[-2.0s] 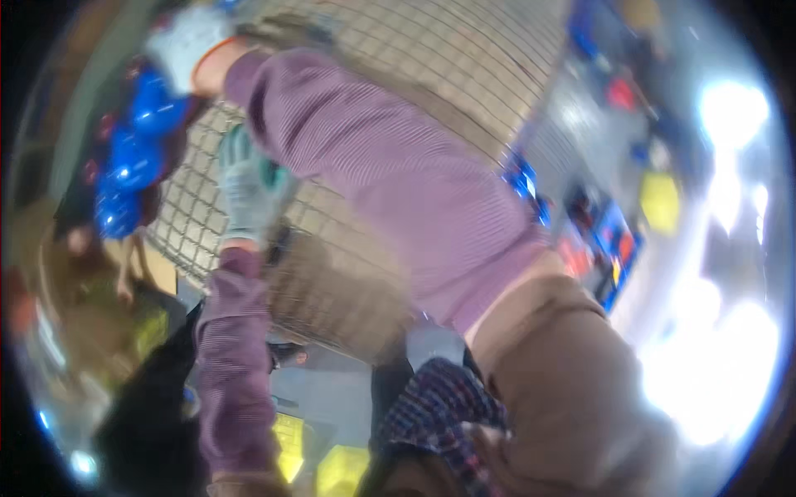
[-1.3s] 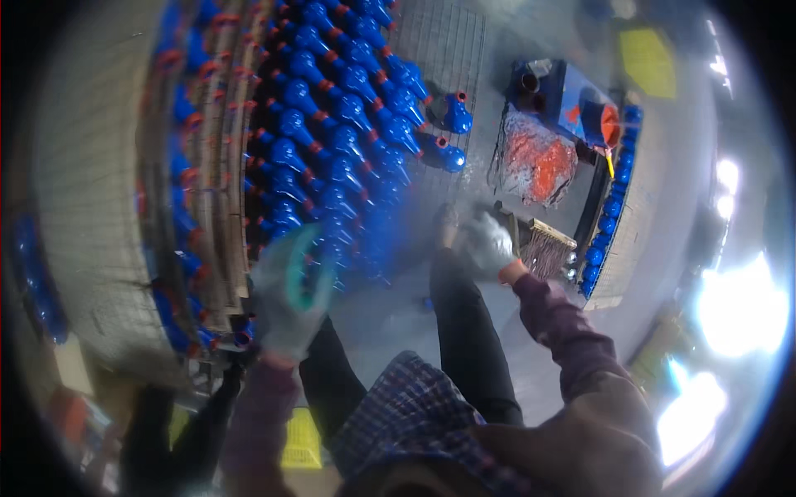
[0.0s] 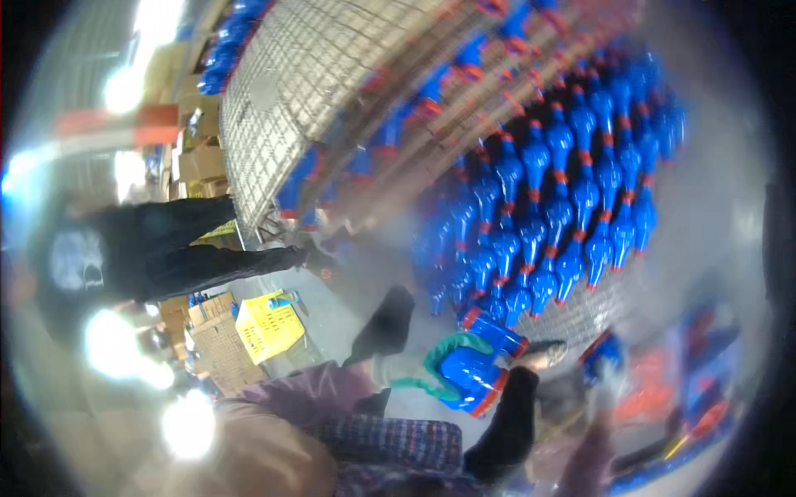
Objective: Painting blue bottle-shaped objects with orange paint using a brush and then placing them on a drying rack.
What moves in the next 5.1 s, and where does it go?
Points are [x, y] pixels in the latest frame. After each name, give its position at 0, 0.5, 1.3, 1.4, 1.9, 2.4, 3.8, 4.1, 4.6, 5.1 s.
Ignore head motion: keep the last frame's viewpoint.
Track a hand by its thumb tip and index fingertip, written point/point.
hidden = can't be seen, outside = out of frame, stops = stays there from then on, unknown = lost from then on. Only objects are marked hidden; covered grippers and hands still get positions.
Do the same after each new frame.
blue bottle with orange rims: [474, 369] [196, 130] [223, 92] [219, 94] [199, 97] [191, 108] hidden hidden hidden hidden
blue bottle with orange rims: [602, 359] [431, 344] [239, 67] [243, 70] [232, 78] [232, 78] hidden hidden hidden hidden
left hand: [451, 402]/[480, 348] [224, 147]/[222, 118] [254, 103]/[245, 73] [251, 105]/[240, 75] [236, 106]/[216, 84] [327, 352]/[339, 319] outside/[534, 496] outside outside/[540, 495] [625, 457]/[635, 452]
right hand: [597, 356]/[611, 336] [427, 378]/[496, 329] [243, 88]/[242, 66] [245, 91]/[243, 70] [228, 133]/[219, 113] [409, 454]/[419, 447] outside outside outside outside

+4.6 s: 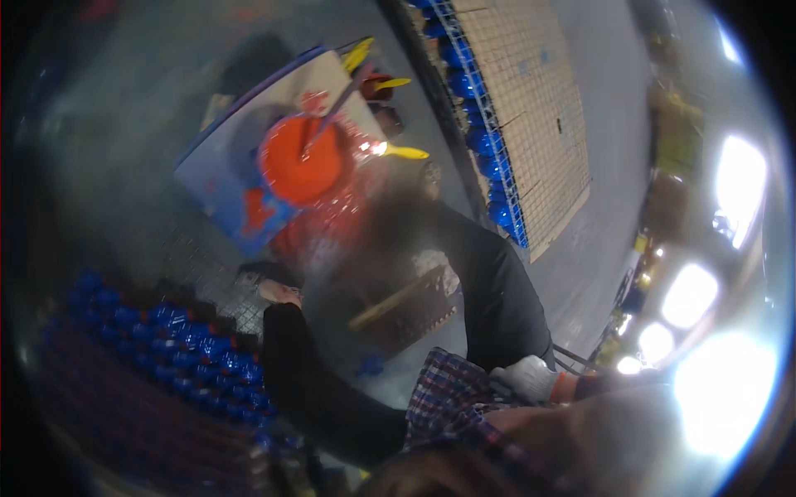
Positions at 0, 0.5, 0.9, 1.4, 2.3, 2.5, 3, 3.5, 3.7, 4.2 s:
wire mesh with cardboard sheet: [522, 112] [522, 112] [522, 112] [532, 127] [577, 136] [560, 114] [609, 130] [622, 54] outside outside
left hand: [376, 455]/[376, 442] [367, 316]/[364, 293] [389, 300]/[387, 282] [405, 314]/[414, 303] [474, 96]/[465, 80] [465, 48]/[465, 38] [591, 73]/[590, 75] outside outside outside
right hand: [497, 383]/[495, 380] [535, 209]/[533, 201] [498, 200]/[497, 190] [498, 152]/[491, 144] [554, 199]/[551, 187] [550, 214]/[547, 209] [597, 234]/[594, 227] [650, 160]/[653, 153] [650, 87]/[649, 76] [600, 9]/[592, 4]

